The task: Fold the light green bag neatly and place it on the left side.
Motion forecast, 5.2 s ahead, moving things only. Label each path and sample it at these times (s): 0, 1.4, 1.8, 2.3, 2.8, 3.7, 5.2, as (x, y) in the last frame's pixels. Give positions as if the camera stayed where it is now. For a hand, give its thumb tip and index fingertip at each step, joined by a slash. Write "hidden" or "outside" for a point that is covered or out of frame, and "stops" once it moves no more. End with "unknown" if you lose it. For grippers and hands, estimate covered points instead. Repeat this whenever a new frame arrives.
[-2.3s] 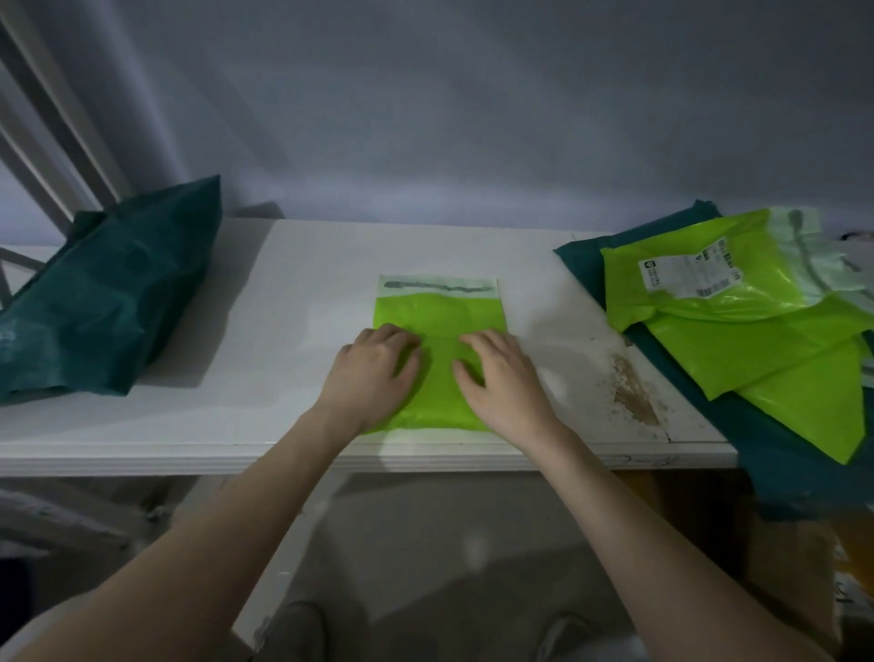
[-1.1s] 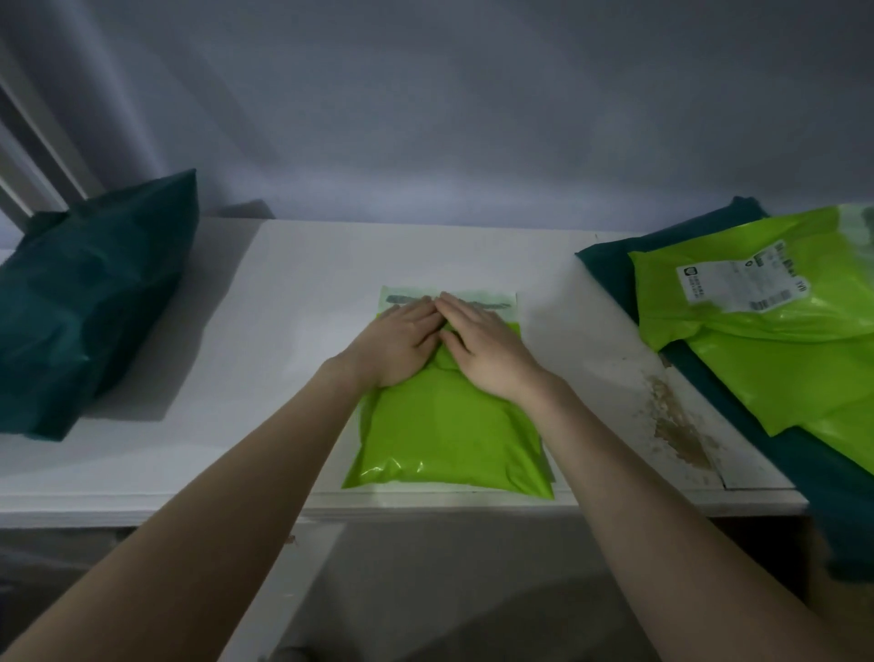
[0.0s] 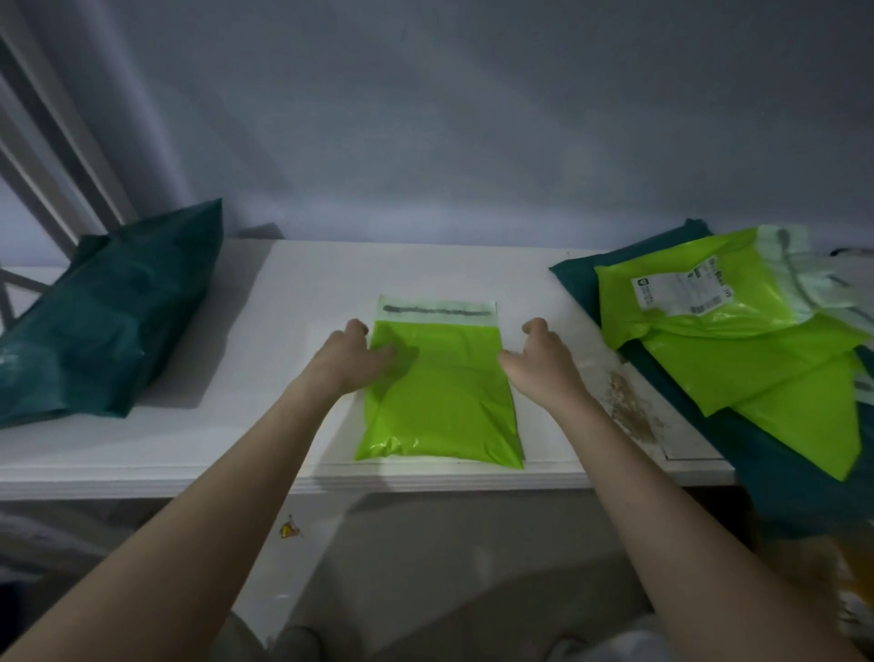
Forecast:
plain light green mailer bag: (440, 379) (444, 347) (449, 351) (450, 387) (456, 401) (447, 389) (453, 392)
left hand: (394, 345)/(364, 325) (395, 332)/(405, 319) (378, 334)/(394, 327) (403, 351)/(397, 323) (400, 352)/(380, 340) (398, 334)/(396, 353) (391, 377)/(395, 345)
right hand: (501, 350)/(520, 328) (492, 347)/(493, 333) (508, 343)/(497, 334) (501, 354)/(501, 341) (502, 376)/(494, 341) (497, 366)/(508, 350) (510, 383)/(492, 355)

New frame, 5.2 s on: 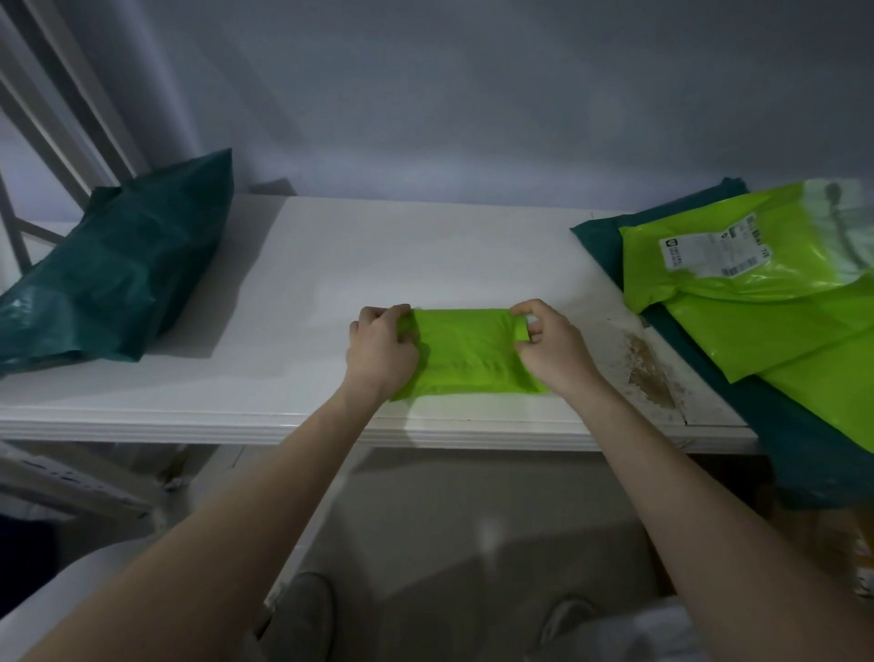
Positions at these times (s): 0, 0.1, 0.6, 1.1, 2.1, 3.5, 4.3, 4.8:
plain light green mailer bag: (466, 352) (466, 353) (469, 356) (466, 354) (466, 357) (486, 321) (485, 312) (486, 308)
left hand: (402, 334)/(407, 302) (412, 340)/(409, 306) (399, 318)/(407, 304) (399, 323)/(407, 302) (450, 348)/(441, 323) (410, 363)/(420, 321) (437, 361)/(433, 301) (448, 352)/(430, 321)
right hand: (525, 344)/(507, 315) (526, 347)/(509, 308) (521, 330)/(516, 310) (528, 332)/(516, 315) (458, 345)/(463, 310) (431, 370)/(431, 321) (444, 369)/(445, 319) (473, 360)/(481, 323)

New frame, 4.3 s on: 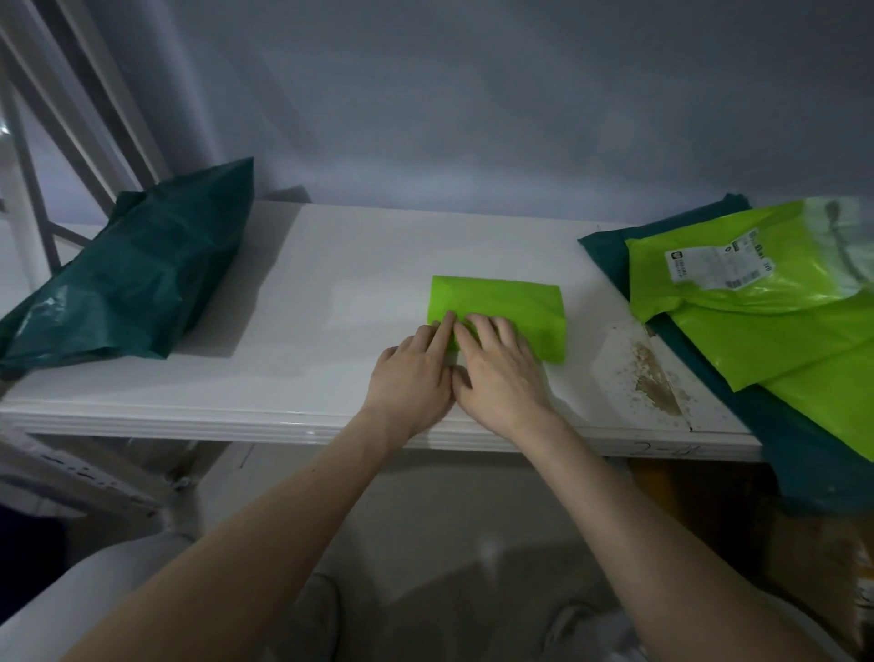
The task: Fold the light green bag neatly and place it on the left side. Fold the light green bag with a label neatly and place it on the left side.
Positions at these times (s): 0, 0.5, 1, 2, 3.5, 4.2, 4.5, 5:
plain light green mailer bag: (497, 318) (496, 314) (488, 319) (489, 313) (320, 287) (304, 284) (287, 285) (268, 288)
left hand: (450, 365)/(447, 307) (462, 356)/(443, 326) (494, 375)/(486, 350) (527, 374)/(505, 357) (267, 300)/(252, 265) (283, 295)/(279, 266) (319, 273)/(310, 232) (486, 276)/(478, 235)
right hand: (457, 372)/(458, 324) (485, 364)/(492, 329) (499, 373)/(501, 330) (548, 365)/(551, 356) (315, 309)/(326, 271) (298, 308)/(309, 273) (357, 275)/(368, 238) (560, 264)/(576, 225)

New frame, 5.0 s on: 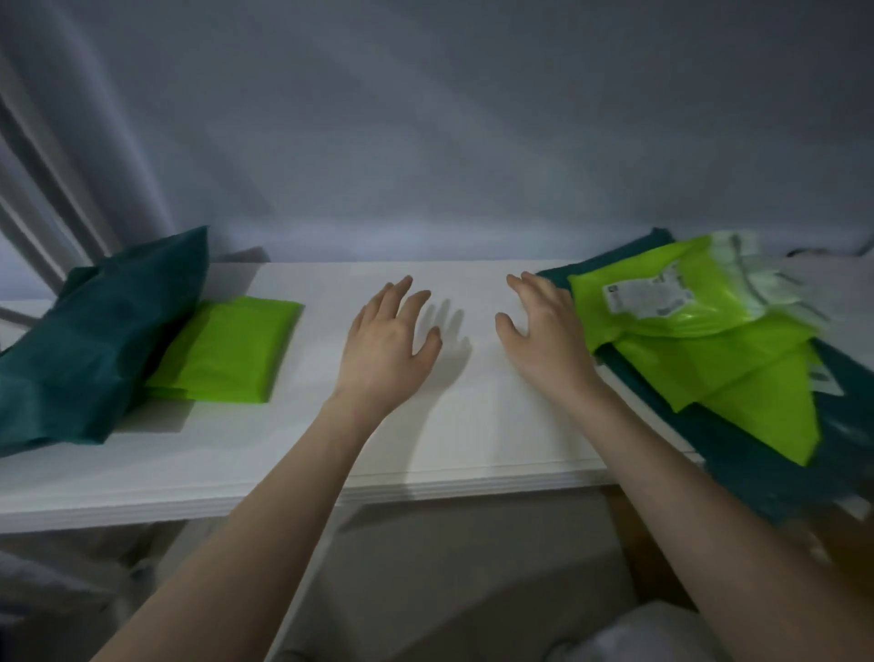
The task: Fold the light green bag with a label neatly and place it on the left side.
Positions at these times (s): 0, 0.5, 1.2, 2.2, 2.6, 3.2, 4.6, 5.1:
light green mailer bag with white label: (666, 289) (666, 289) (627, 290) (484, 312) (444, 329) (447, 368) stops
left hand: (432, 328)/(423, 289) (599, 338)/(588, 298) (607, 342)/(594, 299) (440, 313)/(452, 319) (396, 316)/(405, 313) (378, 352)/(392, 372) (398, 400)/(377, 389) (378, 393)/(389, 392)
right hand: (500, 311)/(511, 274) (710, 322)/(750, 297) (705, 292)/(700, 281) (559, 257)/(552, 268) (498, 291)/(486, 306) (472, 369)/(469, 363) (448, 392)/(463, 374) (387, 427)/(418, 399)

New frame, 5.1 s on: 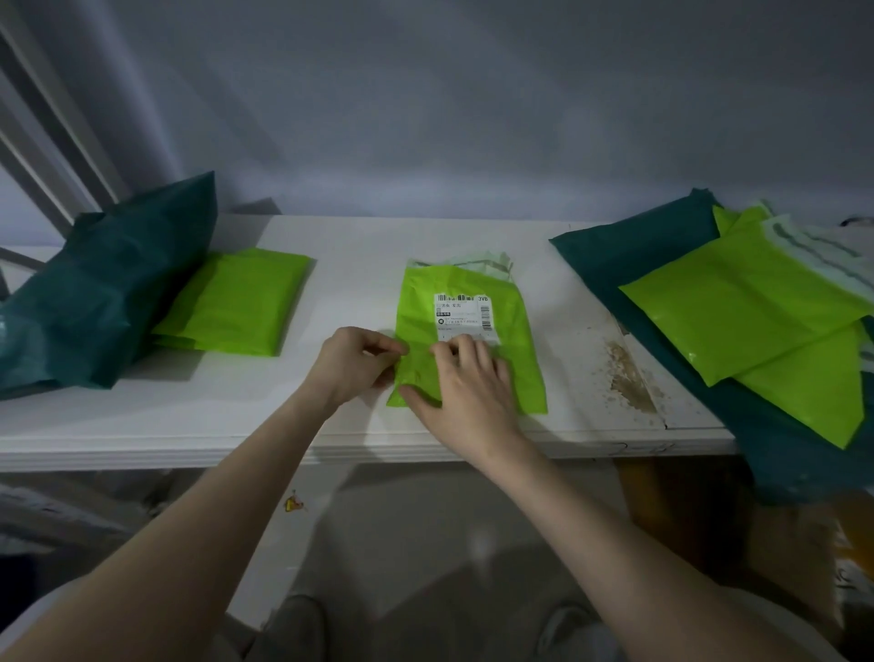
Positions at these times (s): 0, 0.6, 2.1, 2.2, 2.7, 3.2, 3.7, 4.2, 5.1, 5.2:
light green mailer bag with white label: (464, 334) (457, 333) (450, 342) (451, 341) (450, 341) (452, 341) (452, 340) (452, 337) (453, 323) (453, 320)
left hand: (393, 352)/(405, 352) (377, 362)/(401, 341) (448, 321)/(439, 290) (448, 318)/(440, 287) (441, 309)/(435, 279) (440, 307)/(409, 270) (434, 300)/(390, 272) (393, 309)/(368, 290) (402, 311)/(405, 305) (405, 308)/(406, 300)
right hand: (402, 386)/(434, 360) (393, 398)/(425, 364) (448, 317)/(448, 292) (449, 310)/(455, 284) (444, 305)/(459, 276) (449, 304)/(489, 272) (458, 301)/(499, 273) (491, 319)/(509, 284) (507, 322)/(517, 305) (503, 318)/(516, 299)

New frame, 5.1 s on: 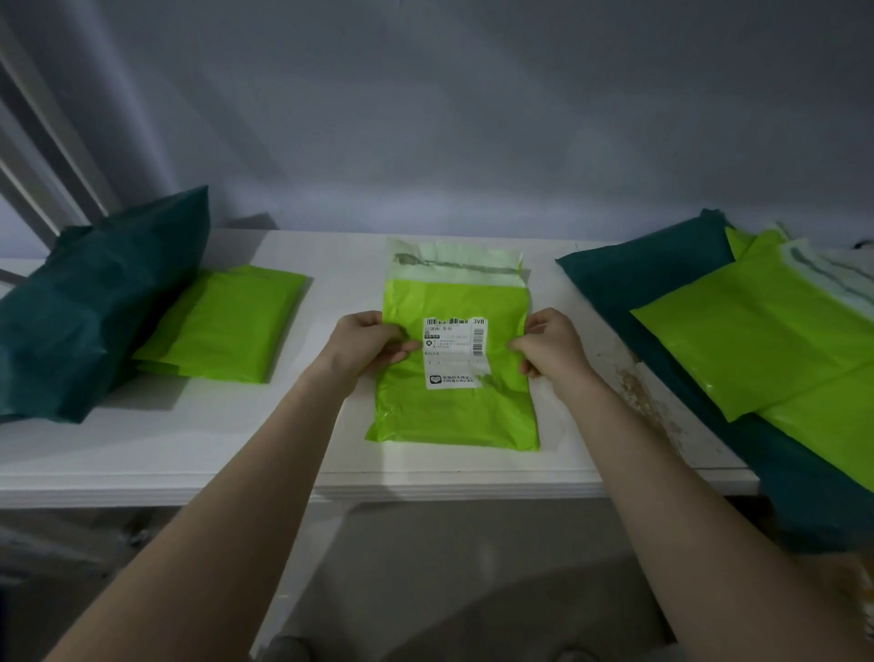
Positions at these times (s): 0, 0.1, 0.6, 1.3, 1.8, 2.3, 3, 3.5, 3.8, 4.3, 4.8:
light green mailer bag with white label: (455, 348) (455, 345) (457, 344) (461, 372) (458, 373) (461, 374) (458, 371) (457, 372) (460, 365) (455, 364) (447, 366)
left hand: (401, 335)/(405, 328) (405, 332)/(405, 323) (378, 329)/(394, 329) (400, 341)/(387, 356) (387, 333)/(387, 349) (389, 343)/(380, 354) (379, 355)/(374, 350) (403, 322)/(386, 316) (405, 325)/(410, 313) (443, 348)/(451, 326) (433, 353)/(423, 321)
right hand: (512, 347)/(523, 329) (508, 343)/(522, 323) (530, 321)/(507, 315) (505, 337)/(526, 338) (512, 348)/(537, 379) (515, 357)/(541, 392) (514, 360)/(534, 374) (520, 341)/(534, 331) (524, 354)/(517, 323) (457, 352)/(452, 332) (463, 347)/(475, 317)

